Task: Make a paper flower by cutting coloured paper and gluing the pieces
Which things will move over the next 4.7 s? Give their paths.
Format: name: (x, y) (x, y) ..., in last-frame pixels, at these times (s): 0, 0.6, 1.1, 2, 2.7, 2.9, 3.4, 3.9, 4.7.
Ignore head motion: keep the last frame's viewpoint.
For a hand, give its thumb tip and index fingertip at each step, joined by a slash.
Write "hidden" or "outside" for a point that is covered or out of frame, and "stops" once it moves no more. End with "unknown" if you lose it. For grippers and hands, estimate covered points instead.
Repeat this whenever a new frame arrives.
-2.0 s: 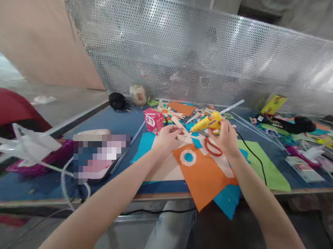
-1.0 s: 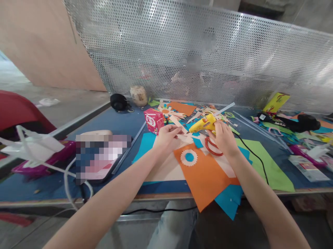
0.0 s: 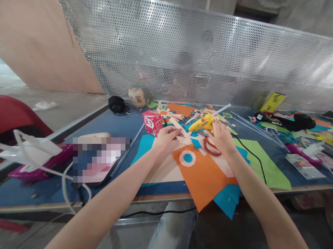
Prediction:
yellow hot glue gun: (204, 122) (229, 132) (237, 137) stops
serrated cream paper disc with blue centre: (187, 158) (187, 158) (191, 156) (194, 143) (195, 142) (195, 142) (195, 142) (196, 139) (193, 140)
cream paper strip: (177, 126) (180, 128) (178, 126) (179, 128) (181, 128) (181, 127) (182, 128) (179, 149) (180, 155)
left hand: (182, 129)/(181, 131) (184, 131)/(182, 133) (185, 130)/(183, 133) (187, 131)/(184, 134) (190, 133)/(186, 135) (189, 133)/(186, 134) (189, 134)/(187, 135) (187, 132)/(191, 129) (191, 145)/(194, 133)
right hand: (207, 129)/(208, 125) (230, 127)/(236, 128) (190, 158)/(186, 147) (195, 139)/(200, 139) (195, 139)/(200, 138) (195, 139)/(200, 138) (196, 139)/(200, 138) (203, 142)/(199, 145) (199, 146)/(194, 149)

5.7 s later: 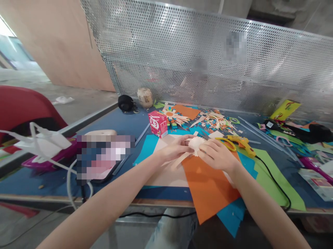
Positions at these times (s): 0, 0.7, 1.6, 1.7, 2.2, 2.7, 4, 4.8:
cream paper strip: (180, 160) (188, 146) (193, 122) (193, 122) (193, 121) (193, 121) (197, 125) (194, 128)
left hand: (194, 152)/(197, 139) (189, 142)/(190, 130) (193, 143)/(191, 133) (193, 143)/(191, 133) (194, 142)/(191, 132) (194, 142)/(191, 133) (193, 144)/(194, 136) (193, 145)/(192, 128)
right hand: (201, 152)/(198, 154) (203, 140)/(203, 142) (213, 132)/(213, 133) (213, 132)/(212, 133) (214, 132)/(212, 126) (215, 131)/(216, 133) (273, 221)/(259, 201) (200, 143)/(201, 145)

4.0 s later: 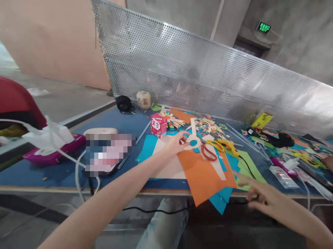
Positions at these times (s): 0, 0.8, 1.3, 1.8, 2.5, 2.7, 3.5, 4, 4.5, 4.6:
serrated cream paper disc with blue centre: (194, 142) (191, 142) (194, 146) (192, 142) (194, 140) (191, 140) (190, 133) (187, 131) (184, 127) (184, 127)
cream paper strip: (194, 128) (191, 130) (191, 139) (189, 137) (187, 143) (186, 143) (183, 143) (183, 139) (182, 135) (182, 134)
left hand: (189, 144)/(190, 137) (191, 144)/(191, 130) (194, 143)/(192, 129) unknown
right hand: (248, 198)/(239, 185) (195, 143)/(196, 145) (194, 145)/(196, 147) (194, 143)/(196, 144) (202, 141)/(197, 138) (202, 140)/(197, 139) (205, 144)/(209, 142) (205, 146)/(213, 143) (206, 144)/(211, 142) (205, 143)/(211, 141)

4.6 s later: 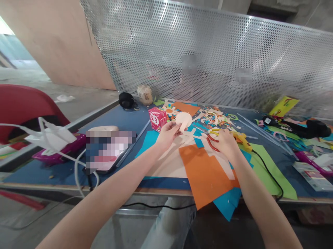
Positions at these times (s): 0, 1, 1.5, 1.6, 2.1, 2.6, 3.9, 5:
serrated cream paper disc with blue centre: (184, 120) (177, 115) (182, 118) (183, 118) (184, 119) (182, 119) stops
cream paper strip: (182, 129) (177, 121) (180, 125) (181, 125) (181, 127) (180, 125) hidden hidden
red-handled scissors: (211, 140) (205, 138) (204, 139) (204, 140) (204, 140) (205, 140) (213, 147) (213, 147)
left hand: (183, 124)/(179, 124) (176, 120)/(171, 118) (180, 121)/(176, 119) (180, 122)/(177, 119) (181, 122)/(178, 120) (179, 122)/(176, 120) stops
right hand: (211, 137)/(218, 134) (200, 140)/(208, 136) (201, 140)/(205, 137) (201, 140)/(205, 138) (201, 141)/(205, 141) (201, 139)/(209, 141) (187, 138)/(187, 136) (188, 139)/(186, 130)

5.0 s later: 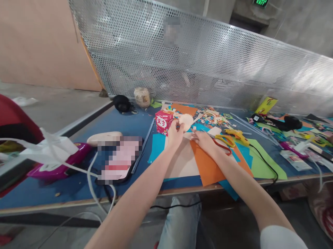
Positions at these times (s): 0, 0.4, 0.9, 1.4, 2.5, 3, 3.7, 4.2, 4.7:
yellow hot glue gun: (238, 136) (238, 136) (238, 136) (238, 136) (238, 136) (238, 136) (238, 136) (237, 134) (236, 115)
serrated cream paper disc with blue centre: (186, 122) (186, 123) (183, 126) (181, 126) (187, 126) (190, 125) (191, 128) (194, 127) (196, 126)
left hand: (183, 124)/(182, 122) (184, 125)/(182, 123) (181, 129)/(180, 127) (180, 129)/(179, 128) (187, 128)/(185, 127) (188, 129)/(187, 128) (191, 130)/(188, 128) (196, 130)/(190, 129) (197, 129)/(191, 133)

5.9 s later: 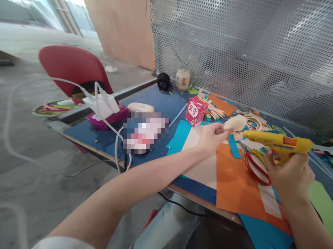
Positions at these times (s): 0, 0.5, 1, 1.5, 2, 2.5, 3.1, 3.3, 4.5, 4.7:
yellow hot glue gun: (282, 145) (282, 143) (277, 142) (290, 158) (310, 168) stops
serrated cream paper disc with blue centre: (235, 124) (234, 123) (232, 122) (239, 132) (242, 141) (247, 143) (250, 148) (249, 148) (254, 154) (258, 157)
cream paper strip: hidden hidden hidden (242, 151) (242, 148) (240, 131) (238, 138) (236, 137) hidden hidden
left hand: (235, 130)/(228, 133) (234, 129)/(229, 132) (232, 127)/(226, 131) (238, 137)/(231, 137) (239, 136)/(236, 147) (237, 148)/(251, 140) (235, 149)/(259, 148) (234, 148)/(252, 146) (243, 151)/(247, 155) (247, 155)/(250, 161)
right hand: (267, 152)/(281, 152) (269, 152)/(281, 151) (263, 150)/(281, 150) (283, 159)/(296, 160) (251, 142)/(246, 141) (253, 148)/(247, 146) (259, 153)/(252, 151) (258, 153)/(251, 152) (263, 160)/(259, 159) (265, 165)/(264, 162)

